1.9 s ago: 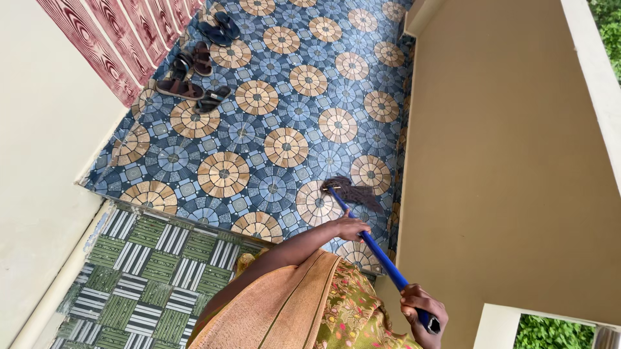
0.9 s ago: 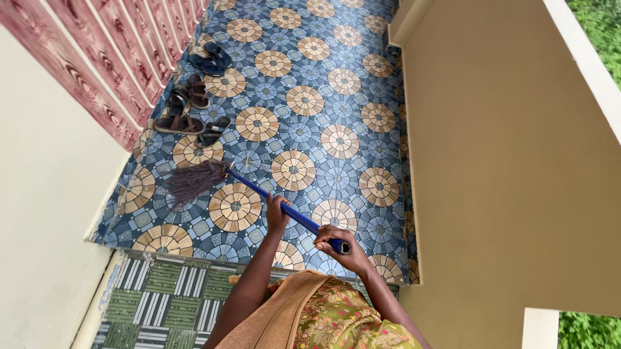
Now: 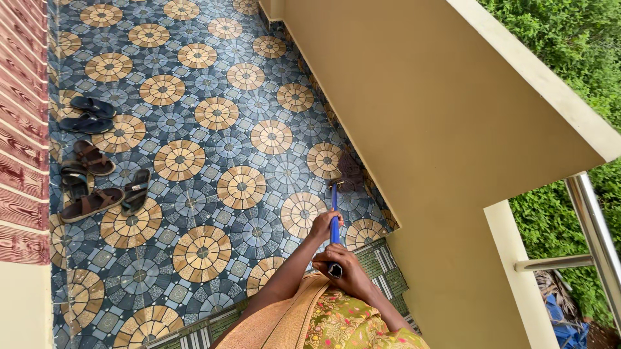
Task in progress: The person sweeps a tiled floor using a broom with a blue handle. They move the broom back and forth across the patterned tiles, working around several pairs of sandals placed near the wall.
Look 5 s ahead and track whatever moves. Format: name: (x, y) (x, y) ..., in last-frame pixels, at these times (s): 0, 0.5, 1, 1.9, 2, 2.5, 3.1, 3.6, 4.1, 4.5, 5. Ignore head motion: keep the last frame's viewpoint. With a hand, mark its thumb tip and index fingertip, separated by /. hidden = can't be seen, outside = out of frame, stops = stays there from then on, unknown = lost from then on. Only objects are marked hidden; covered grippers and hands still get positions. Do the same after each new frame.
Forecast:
blue-handled string mop: (335, 205) (242, 203) (267, 183) (369, 191) (353, 196) (243, 232) (287, 199) (379, 207) (337, 220) (237, 252) (256, 231)
left hand: (344, 221)/(341, 219) (263, 205)/(261, 201) (286, 189)/(286, 185) (387, 220)/(393, 203) (371, 221)/(377, 204) (272, 229)/(260, 219) (314, 207)/(313, 202) (389, 243)/(392, 224) (363, 241)/(357, 219) (267, 242)/(253, 236) (285, 230)/(288, 224)
right hand: (317, 268)/(317, 262) (294, 258)/(295, 253) (327, 231)/(327, 228) (460, 241)/(459, 234) (450, 239)/(449, 234) (326, 229)/(325, 226) (360, 242)/(359, 240) (415, 275)/(411, 263) (472, 239)/(457, 227) (327, 219)/(328, 219) (357, 258)/(354, 257)

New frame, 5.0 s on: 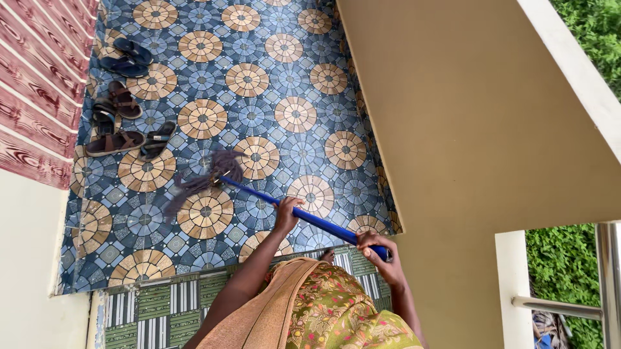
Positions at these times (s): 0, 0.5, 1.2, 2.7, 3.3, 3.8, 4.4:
blue-handled string mop: (273, 202) (374, 215) (352, 192) (302, 192) (250, 208) (260, 183) (363, 160)
left hand: (300, 208)/(304, 203) (382, 243)/(385, 233) (386, 214)/(386, 206) (340, 209)/(338, 196) (284, 198)/(274, 195) (284, 184)/(286, 173) (375, 182)/(372, 179)
right hand: (363, 253)/(361, 251) (397, 303)/(397, 291) (568, 314)/(547, 313) (440, 225)/(438, 231) (348, 160)/(347, 161) (369, 174)/(369, 177) (368, 224)/(372, 218)

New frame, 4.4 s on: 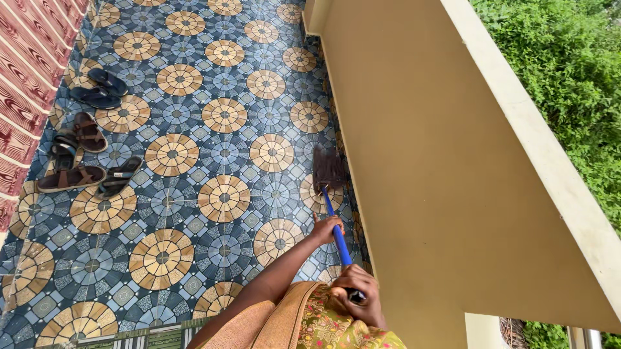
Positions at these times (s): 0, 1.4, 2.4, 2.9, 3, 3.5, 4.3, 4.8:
blue-handled string mop: (331, 213) (310, 149) (278, 220) (244, 235) (267, 228) (382, 239) (234, 239) (224, 257)
left hand: (346, 232)/(343, 229) (325, 173)/(327, 164) (308, 244)/(310, 226) (275, 246)/(278, 230) (295, 245)/(301, 230) (391, 265)/(396, 256) (269, 242)/(266, 230) (273, 253)/(272, 244)
right hand: (331, 293)/(336, 285) (336, 191)/(340, 191) (357, 259)/(359, 246) (318, 271)/(316, 270) (336, 281)/(335, 280) (400, 321)/(402, 311) (320, 268)/(317, 261) (351, 293)/(344, 289)

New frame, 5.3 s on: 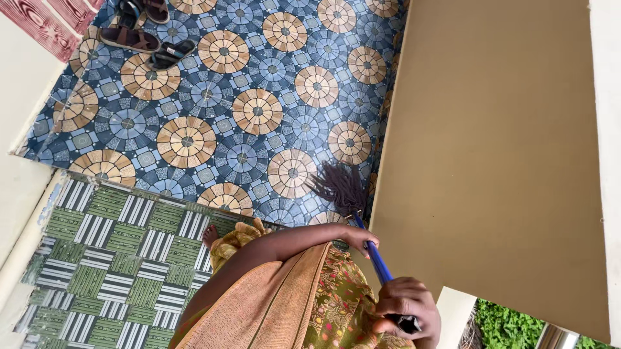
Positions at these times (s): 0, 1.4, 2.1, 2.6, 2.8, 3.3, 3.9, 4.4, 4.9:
blue-handled string mop: (361, 226) (274, 158) (370, 212) (252, 160) (200, 152) (258, 168) (377, 238) (300, 183) (161, 121)
left hand: (371, 263)/(377, 256) (304, 177)/(305, 163) (376, 244)/(382, 233) (286, 173)/(280, 162) (238, 167)/(224, 145) (290, 184)/(292, 167) (369, 254)/(375, 245) (305, 195)/(301, 188) (213, 137)/(199, 127)
right hand: (374, 333)/(381, 308) (335, 237)/(336, 232) (448, 324)/(444, 304) (357, 194)/(356, 188) (282, 180)/(285, 179) (371, 224)/(369, 224) (425, 322)/(426, 305) (394, 246)/(390, 239) (263, 200)/(266, 197)

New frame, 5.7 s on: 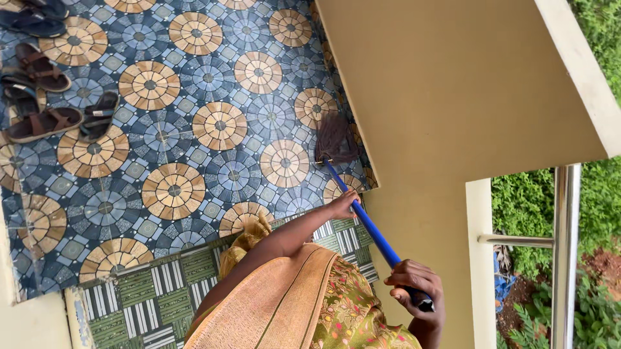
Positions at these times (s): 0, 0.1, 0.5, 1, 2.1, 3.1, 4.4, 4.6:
blue-handled string mop: (355, 206) (363, 209) (338, 204) (183, 210) (352, 187) (285, 195) (232, 199) (208, 190)
left hand: (361, 217)/(366, 200) (365, 220)/(372, 205) (338, 218)/(342, 202) (222, 199)/(205, 194) (353, 197)/(354, 187) (322, 199)/(317, 187) (233, 191)/(234, 183) (235, 182)/(239, 172)
right hand: (387, 296)/(390, 280) (413, 297)/(413, 285) (491, 222)/(480, 225) (295, 189)/(296, 192) (440, 261)/(429, 254) (442, 218)/(432, 217) (348, 173)/(349, 168) (381, 161)/(378, 160)

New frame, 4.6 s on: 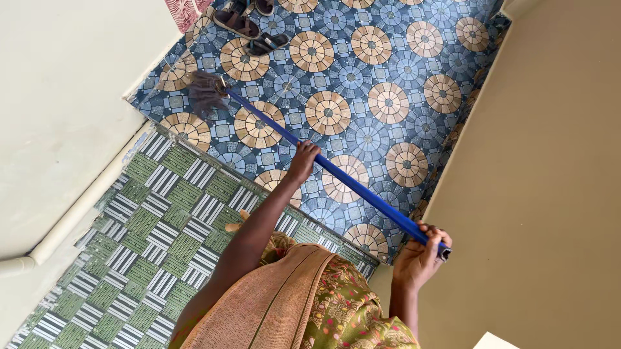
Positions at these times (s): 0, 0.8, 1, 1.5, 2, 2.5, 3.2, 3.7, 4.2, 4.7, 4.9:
blue-handled string mop: (295, 142) (417, 291) (411, 276) (318, 172) (269, 164) (391, 190) (416, 248) (334, 167) (366, 236) (323, 180) (300, 161)
left hand: (310, 159)/(319, 154) (407, 303)/(413, 298) (402, 286)/(409, 280) (343, 191)/(339, 181) (307, 169)/(297, 152) (396, 213)/(402, 206) (409, 257)/(414, 247) (360, 187)/(358, 179) (364, 252)/(370, 246) (331, 190)/(332, 177) (313, 168)/(307, 153)
right hand: (438, 237)/(437, 234) outside outside (389, 241)/(393, 238) (343, 218)/(344, 215) (404, 275)/(407, 271) (551, 342)/(568, 338) (479, 270)/(483, 264) outside (412, 252)/(412, 246) (366, 212)/(367, 211)

